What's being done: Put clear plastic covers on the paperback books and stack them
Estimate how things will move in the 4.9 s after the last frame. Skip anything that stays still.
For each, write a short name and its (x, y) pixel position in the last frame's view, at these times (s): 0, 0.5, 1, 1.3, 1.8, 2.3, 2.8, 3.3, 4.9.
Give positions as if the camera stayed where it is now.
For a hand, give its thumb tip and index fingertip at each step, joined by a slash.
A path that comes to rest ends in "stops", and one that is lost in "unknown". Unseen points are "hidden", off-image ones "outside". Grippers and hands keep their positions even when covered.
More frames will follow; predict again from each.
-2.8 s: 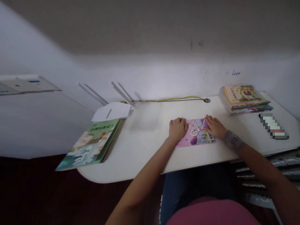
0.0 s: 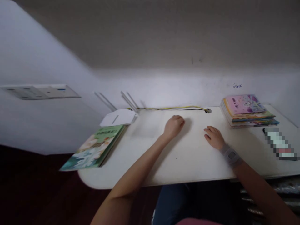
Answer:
green paperback book: (95, 147) (95, 147) (95, 147) (95, 147) (95, 147) (95, 147) (95, 147) (94, 150) (192, 134)
clear plastic book cover: (145, 125) (146, 125) (176, 135) (182, 133) (185, 145) (179, 145) (166, 152) stops
left hand: (184, 122)/(185, 123) (152, 134)/(151, 136) (181, 129)/(185, 125) (160, 142)/(163, 138) (183, 150)/(182, 140) (175, 148)/(171, 137) (136, 143)/(136, 137) (107, 156)/(101, 151) (178, 148)/(181, 147)
right hand: (206, 135)/(204, 130) (207, 136)/(204, 131) (185, 147)/(195, 128) (211, 148)/(202, 139) (198, 157)/(198, 144) (199, 152)/(200, 140) (200, 153)/(200, 141) (201, 153)/(200, 141) (198, 151)/(199, 137)

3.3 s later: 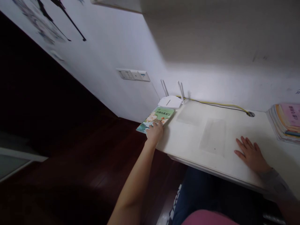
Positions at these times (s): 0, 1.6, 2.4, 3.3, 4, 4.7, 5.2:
green paperback book: (156, 119) (238, 129) (239, 134) (212, 133) (212, 133) (213, 133) (223, 133)
clear plastic book cover: (219, 137) (219, 137) (212, 133) (213, 135) (214, 136) (232, 132) (232, 132)
left hand: (164, 126)/(159, 122) (224, 137)/(224, 138) (194, 138)/(196, 128) (194, 142)/(197, 132) (194, 140)/(198, 133) (193, 140)/(198, 133) (227, 147)/(232, 138)
right hand: (237, 151)/(237, 140) (244, 146)/(243, 135) (247, 149)/(250, 141) (203, 148)/(201, 141) (207, 149)/(209, 148) (223, 145)/(220, 147) (242, 151)/(239, 156)

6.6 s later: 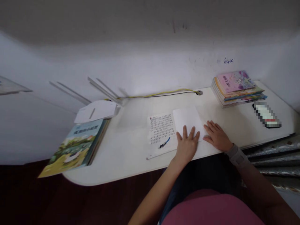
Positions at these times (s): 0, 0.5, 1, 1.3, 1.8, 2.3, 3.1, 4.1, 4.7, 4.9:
green paperback book: (175, 130) (175, 129) (175, 131) (175, 131) (176, 130) (177, 129) (178, 128) (181, 127) (182, 126) (183, 125)
clear plastic book cover: (202, 123) (202, 122) (201, 123) (201, 122) (202, 122) (201, 123) (187, 126) (185, 126) stops
left hand: (194, 141)/(199, 132) (202, 137)/(198, 126) (199, 133)/(198, 127) (203, 131)/(199, 116) (204, 130)/(198, 115) (192, 127)/(186, 113) (161, 133)/(152, 123) (170, 131)/(161, 121) (165, 135)/(158, 124) (166, 135)/(159, 125)
right hand: (203, 138)/(204, 126) (204, 138)/(204, 125) (204, 138)/(204, 127) (204, 137)/(204, 126) (204, 138)/(204, 126) (204, 138)/(205, 126) (190, 145)/(191, 132) (187, 138)/(188, 127) stops

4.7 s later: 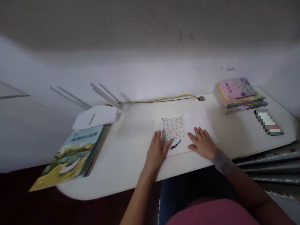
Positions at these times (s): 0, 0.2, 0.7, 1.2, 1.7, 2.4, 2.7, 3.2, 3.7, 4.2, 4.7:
green paperback book: (186, 133) (187, 132) (189, 132) (190, 132) (191, 132) (207, 126) (207, 129) (206, 128) (207, 126) (202, 131) (200, 131)
clear plastic book cover: (186, 133) (187, 132) (187, 132) (188, 132) (177, 133) (188, 128) (180, 134) (179, 134) (179, 135) (173, 134) (172, 134)
left hand: (169, 142)/(161, 131) (170, 142)/(163, 131) (170, 143)/(163, 132) (170, 143)/(163, 132) (159, 142)/(151, 134) (180, 125)/(176, 119) (153, 144)/(150, 133) (201, 143)/(193, 131) (202, 144)/(193, 131) (181, 138)/(178, 128) (179, 139)/(177, 128)
right hand: (188, 147)/(188, 134) (190, 147)/(190, 133) (192, 145)/(192, 133) (195, 145)/(194, 132) (196, 144)/(191, 135) (219, 119)/(209, 116) (220, 136)/(214, 123) (220, 132)/(221, 123) unknown

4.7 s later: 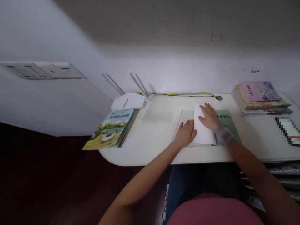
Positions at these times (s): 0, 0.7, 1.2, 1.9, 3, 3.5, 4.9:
green paperback book: (216, 127) (216, 128) (215, 128) (216, 128) (213, 128) (212, 129) (211, 131)
clear plastic book cover: (188, 126) (188, 129) (187, 131) hidden hidden (184, 132) (192, 130)
left hand: (195, 131)/(193, 121) (195, 123)/(194, 117) (194, 117)/(192, 110) unknown
right hand: (200, 118)/(199, 107) (202, 117)/(204, 109) (201, 118)/(202, 111) (201, 118)/(202, 112) (199, 129)/(200, 117) (201, 127)/(202, 115) (207, 148)/(201, 135)

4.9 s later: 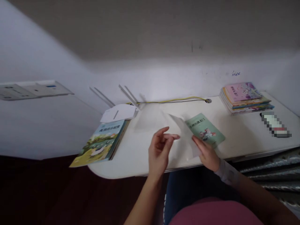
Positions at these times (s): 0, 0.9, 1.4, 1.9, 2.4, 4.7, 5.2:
green paperback book: (201, 133) (195, 142) (197, 139) (196, 138) (196, 137) (243, 88) (244, 88)
clear plastic book cover: (180, 134) (195, 140) (197, 136) (196, 136) (196, 136) (243, 88) (244, 88)
left hand: (171, 139)/(167, 128) (179, 129)/(173, 130) (177, 128)/(177, 128) (176, 126)/(174, 122) (177, 128)/(174, 133) (234, 93)/(230, 90) (210, 103)/(211, 100)
right hand: (198, 150)/(191, 138) (210, 127)/(213, 125) (210, 121)/(209, 121) (211, 119)/(211, 118) (207, 120)/(210, 126) (210, 122)/(208, 119) (211, 121)/(208, 118)

